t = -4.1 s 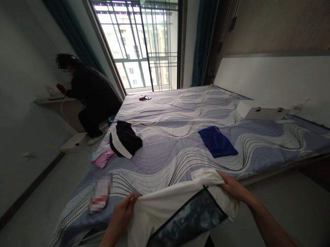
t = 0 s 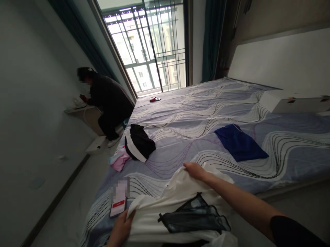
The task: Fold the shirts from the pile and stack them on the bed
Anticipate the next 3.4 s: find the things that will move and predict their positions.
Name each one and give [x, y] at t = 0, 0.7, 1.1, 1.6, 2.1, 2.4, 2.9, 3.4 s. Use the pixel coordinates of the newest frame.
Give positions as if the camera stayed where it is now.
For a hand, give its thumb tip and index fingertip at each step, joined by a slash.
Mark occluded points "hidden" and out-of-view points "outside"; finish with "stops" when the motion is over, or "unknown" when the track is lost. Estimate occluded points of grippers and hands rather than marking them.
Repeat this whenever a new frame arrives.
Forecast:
white T-shirt with dark print: [183, 211] [182, 157] [183, 163] [186, 171] [190, 177] [190, 179] [188, 176] [191, 183]
right hand: [186, 167]/[186, 167] [202, 123]/[203, 124] [200, 131]/[203, 129] [214, 152]/[219, 145] [218, 162]/[217, 156] [219, 162]/[215, 158] [216, 162]/[214, 158] [214, 184]/[212, 184]

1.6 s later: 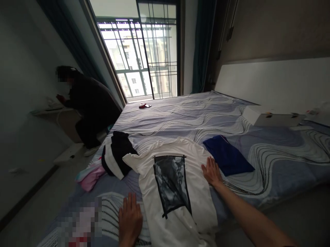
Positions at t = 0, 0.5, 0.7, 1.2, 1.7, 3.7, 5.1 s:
white T-shirt with dark print: [173, 189] [177, 196] [177, 199] [174, 195] [177, 206] [179, 220] [174, 178]
left hand: [137, 205]/[135, 194] [145, 220]/[139, 204] [149, 221]/[144, 205] unknown
right hand: [203, 166]/[208, 158] [207, 177]/[206, 170] [208, 178]/[204, 172] [205, 177]/[203, 172] [203, 207]/[201, 206] [211, 224]/[206, 208] [182, 135]/[184, 135]

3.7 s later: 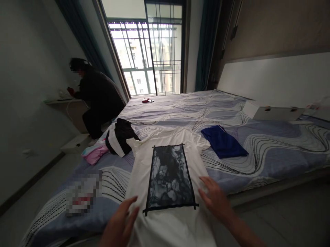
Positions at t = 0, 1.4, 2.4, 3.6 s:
white T-shirt with dark print: [170, 184] [170, 163] [169, 168] [170, 172]
left hand: [147, 197]/[148, 186] [154, 125]/[154, 125] unknown
right hand: [199, 190]/[197, 180] [181, 124]/[183, 124] [180, 131]/[186, 126] [203, 139]/[204, 139]

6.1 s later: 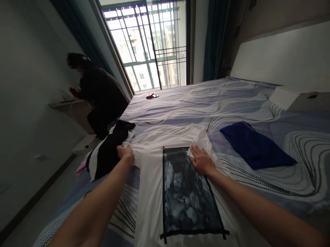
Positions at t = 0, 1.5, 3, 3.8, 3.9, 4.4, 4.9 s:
left hand: [132, 143]/[127, 142] [181, 150]/[182, 149] [152, 135]/[152, 134] [148, 169]/[149, 168] [148, 169]/[148, 165] [145, 171]/[145, 166] [192, 146]/[190, 148]
right hand: [191, 157]/[190, 148] [193, 157]/[190, 155] [193, 157]/[189, 152] [190, 160]/[191, 148] [205, 167]/[200, 152] [220, 162]/[217, 152] [221, 163]/[216, 159]

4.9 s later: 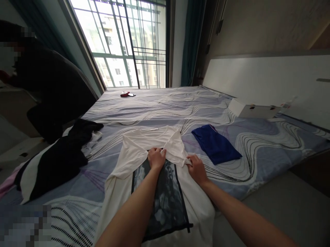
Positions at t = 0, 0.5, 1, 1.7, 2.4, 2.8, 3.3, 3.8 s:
left hand: [165, 148]/[163, 150] [161, 151]/[159, 146] [161, 151]/[161, 147] [148, 158]/[153, 151] [113, 177]/[115, 175] [110, 177]/[111, 172] [110, 177]/[113, 172] [113, 177]/[117, 174]
right hand: [190, 163]/[186, 159] [193, 160]/[187, 154] [176, 130]/[174, 130] [171, 153]/[170, 144] [146, 152]/[150, 151] [145, 154]/[148, 154] [145, 157]/[147, 156] [162, 152]/[161, 151]

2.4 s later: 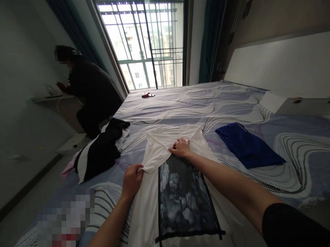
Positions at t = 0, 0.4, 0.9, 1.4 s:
right hand: [170, 149]/[173, 148] [169, 150]/[171, 151] [169, 154]/[170, 153] [184, 150]/[183, 148]

